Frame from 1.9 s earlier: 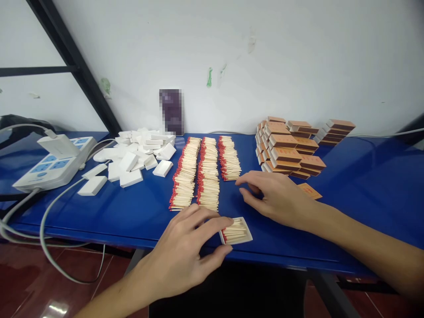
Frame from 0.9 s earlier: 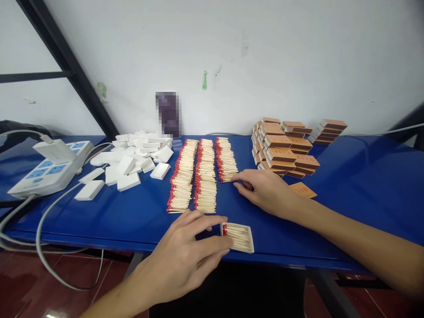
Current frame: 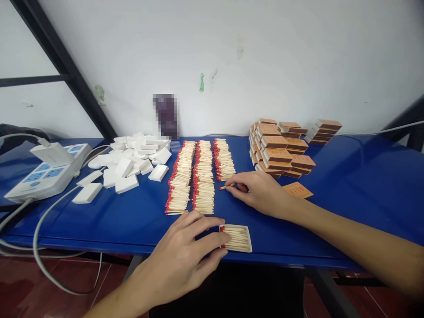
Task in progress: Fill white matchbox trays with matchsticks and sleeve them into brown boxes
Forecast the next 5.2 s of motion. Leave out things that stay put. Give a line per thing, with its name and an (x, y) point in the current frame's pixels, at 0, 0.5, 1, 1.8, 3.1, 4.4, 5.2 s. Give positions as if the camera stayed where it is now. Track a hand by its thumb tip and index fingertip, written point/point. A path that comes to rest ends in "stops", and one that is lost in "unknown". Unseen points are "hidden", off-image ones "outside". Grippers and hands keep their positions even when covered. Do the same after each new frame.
right hand: (230, 188)/(227, 190) (230, 187)/(229, 191) (231, 178)/(227, 182) (232, 183)/(231, 188) (232, 185)/(232, 191) (228, 189)/(232, 194) (227, 188)/(232, 195)

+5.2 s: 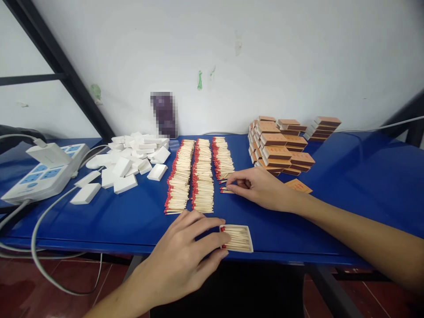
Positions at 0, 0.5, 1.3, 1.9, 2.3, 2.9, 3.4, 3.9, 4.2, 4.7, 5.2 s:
right hand: (226, 187)/(231, 193) (227, 189)/(230, 193) (231, 179)/(230, 183) (233, 183)/(235, 187) (229, 183)/(231, 189) (228, 187)/(235, 194) (231, 177)/(228, 181) (227, 175)/(227, 179) (228, 175)/(227, 177) (234, 182)/(235, 185) (228, 183)/(235, 188)

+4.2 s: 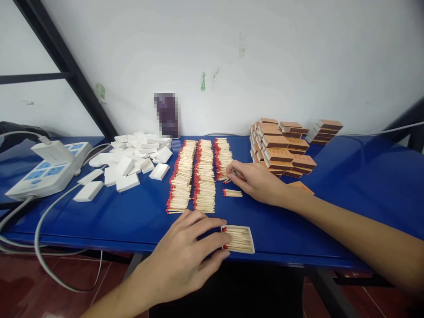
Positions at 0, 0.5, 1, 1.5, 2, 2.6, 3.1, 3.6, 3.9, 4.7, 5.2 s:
white matchbox tray: (238, 239) (238, 239) (238, 238) (238, 239) (238, 239) (238, 239) (237, 239) (231, 228) stops
small bunch of red-tipped matchsticks: (233, 193) (233, 193) (233, 193) (233, 193) (233, 193) (233, 191) (232, 192) (231, 197) (232, 199) (236, 203) (230, 227)
left hand: (225, 248)/(232, 243) (225, 249)/(232, 243) (224, 249)/(233, 243) (225, 248)/(232, 243) (225, 249)/(232, 243) (225, 248)/(232, 243) (225, 247)/(233, 240) (221, 238)/(229, 226) (221, 239)/(230, 226) (219, 237)/(229, 215) (220, 238)/(230, 224)
right hand: (229, 175)/(229, 178) (236, 182)/(236, 186) (230, 184)/(237, 189) (231, 180)/(230, 184) (231, 184)/(237, 188) (231, 182)/(231, 187) (229, 196)/(236, 194) (229, 197)/(236, 200) (230, 200)/(237, 202) (232, 204)/(239, 207) (231, 230)/(231, 228)

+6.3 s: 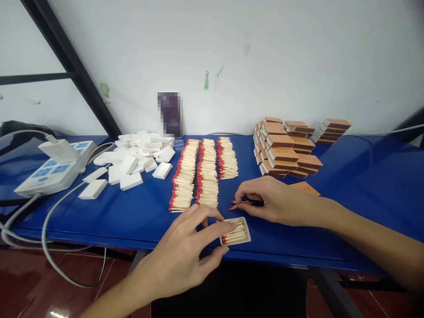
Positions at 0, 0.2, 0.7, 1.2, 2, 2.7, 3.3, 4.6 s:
few red-tipped matchsticks: (238, 205) (240, 206) (241, 204) (239, 200) (242, 203) (233, 225) (233, 228) hidden
left hand: (221, 243)/(238, 231) (226, 249)/(240, 231) (227, 249)/(237, 234) (228, 249)/(237, 234) (227, 249)/(237, 236) (225, 243)/(233, 213) (227, 243)/(232, 233) (223, 245)/(240, 233)
right hand: (239, 205)/(240, 209) (239, 208)/(240, 210) (244, 210)/(246, 212) (238, 201)/(248, 204) (242, 205)/(247, 208) (240, 240)/(244, 243) (237, 237)/(245, 240) (234, 181)/(229, 181)

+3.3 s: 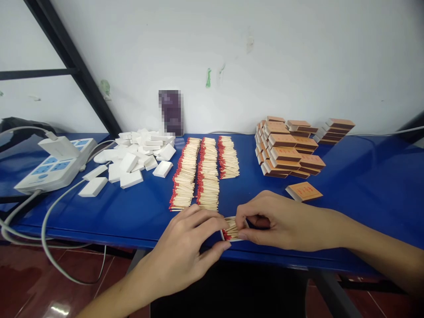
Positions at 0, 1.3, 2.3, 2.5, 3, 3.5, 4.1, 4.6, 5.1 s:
right hand: (237, 237)/(246, 240) (235, 180)/(229, 180) (236, 177)/(232, 177) (236, 177)/(231, 177) (236, 180)/(235, 183) (235, 182)/(237, 186) (235, 184)/(239, 188) (233, 190)/(237, 192) (235, 184)/(229, 185)

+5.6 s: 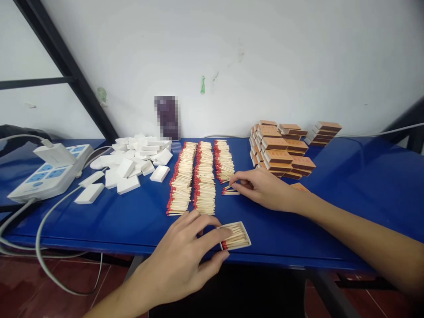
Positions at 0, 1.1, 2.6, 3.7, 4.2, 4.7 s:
small bunch of red-tipped matchsticks: (231, 191) (232, 194) (233, 196) (235, 187) (230, 230) (230, 233)
left hand: (222, 249)/(235, 236) (223, 249)/(235, 238) (224, 249)/(235, 236) (223, 249)/(236, 233) (221, 245)/(226, 210) (221, 245)/(232, 232)
right hand: (233, 185)/(229, 189) (235, 189)/(239, 193) (233, 196)/(241, 200) (237, 191)/(242, 193) (234, 226)/(241, 230) (232, 231)/(236, 236)

